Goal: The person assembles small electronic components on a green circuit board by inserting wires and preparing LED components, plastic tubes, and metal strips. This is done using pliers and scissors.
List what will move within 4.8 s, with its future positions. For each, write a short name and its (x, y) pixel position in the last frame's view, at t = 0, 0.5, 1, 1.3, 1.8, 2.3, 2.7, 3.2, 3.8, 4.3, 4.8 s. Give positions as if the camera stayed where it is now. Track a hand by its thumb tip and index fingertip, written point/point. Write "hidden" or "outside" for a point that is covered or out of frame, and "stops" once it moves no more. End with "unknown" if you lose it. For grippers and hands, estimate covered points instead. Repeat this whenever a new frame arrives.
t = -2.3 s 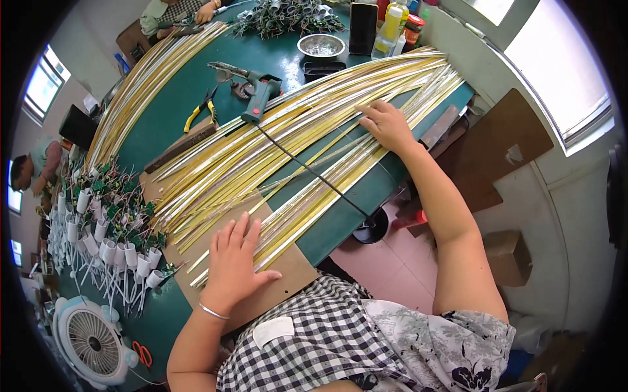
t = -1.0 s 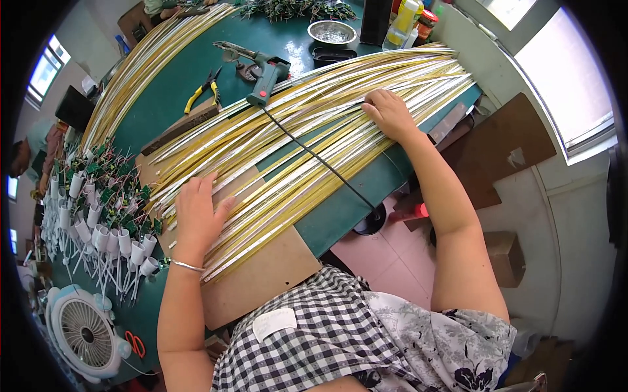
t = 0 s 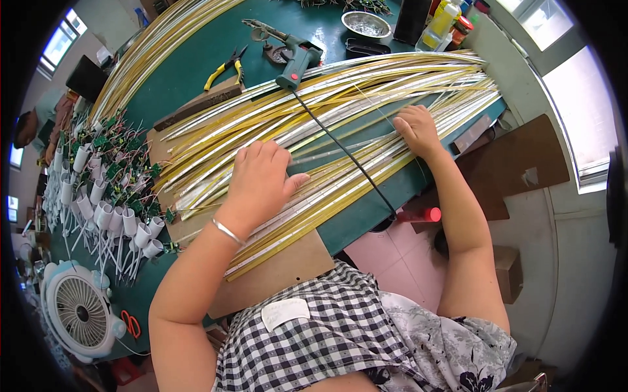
bundle of yellow and white LED strips: (343, 181) (339, 180) (352, 175) (364, 185) (360, 198) (283, 234) (293, 230) (292, 228) (300, 239) (304, 253) (290, 248)
white tube with wired circuit board: (155, 248) (155, 248) (155, 248) (155, 248) (155, 248) (155, 248) (157, 278) (151, 279) stops
white tube with wired circuit board: hidden hidden hidden (169, 265) (169, 265) (169, 265) (147, 261) (141, 261) stops
brown cardboard sheet: (245, 211) (245, 211) (245, 211) (245, 211) (245, 211) (245, 211) (245, 211) (245, 211) (242, 210) (244, 225) (244, 225)
left hand: (303, 180)/(289, 158) (277, 178)/(265, 149) (266, 248)/(248, 213) (272, 278)/(261, 230) (278, 276)/(269, 233) (209, 292)/(177, 255) (155, 266)/(151, 247) (230, 315)/(216, 303) (238, 311)/(239, 304) (212, 326)/(181, 290) (258, 309)/(231, 268)
right hand: (393, 121)/(400, 125) (378, 110)/(377, 92) (382, 120)/(391, 124) (394, 125)/(401, 128) (441, 89)/(444, 82) (318, 252)/(297, 209) (282, 261)/(256, 235) (286, 253)/(258, 234) (286, 263)/(261, 243) (302, 280)/(291, 232) (308, 295)/(295, 252)

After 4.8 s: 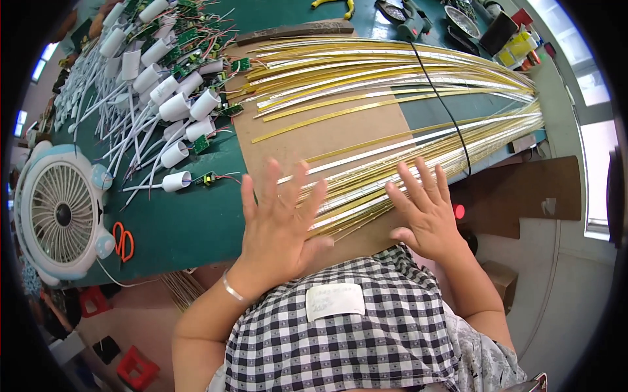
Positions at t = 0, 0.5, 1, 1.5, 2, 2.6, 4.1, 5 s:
bundle of yellow and white LED strips: (392, 172) (392, 163) (389, 170) (397, 163) (382, 168) (388, 168) (383, 162) (381, 162)
left hand: (334, 238)/(319, 179) (318, 275)/(327, 227) (316, 267)/(313, 255) (321, 260)/(325, 250) (313, 258)/(315, 247) (315, 267)/(309, 245) (325, 270)/(304, 221) (324, 274)/(315, 227)
right hand: (384, 235)/(385, 183) (382, 244)/(382, 204) (403, 223)/(396, 213) (401, 211)/(400, 203) (392, 211)/(397, 205) (381, 241)/(378, 213) (388, 204)/(389, 200) (378, 224)/(373, 195)

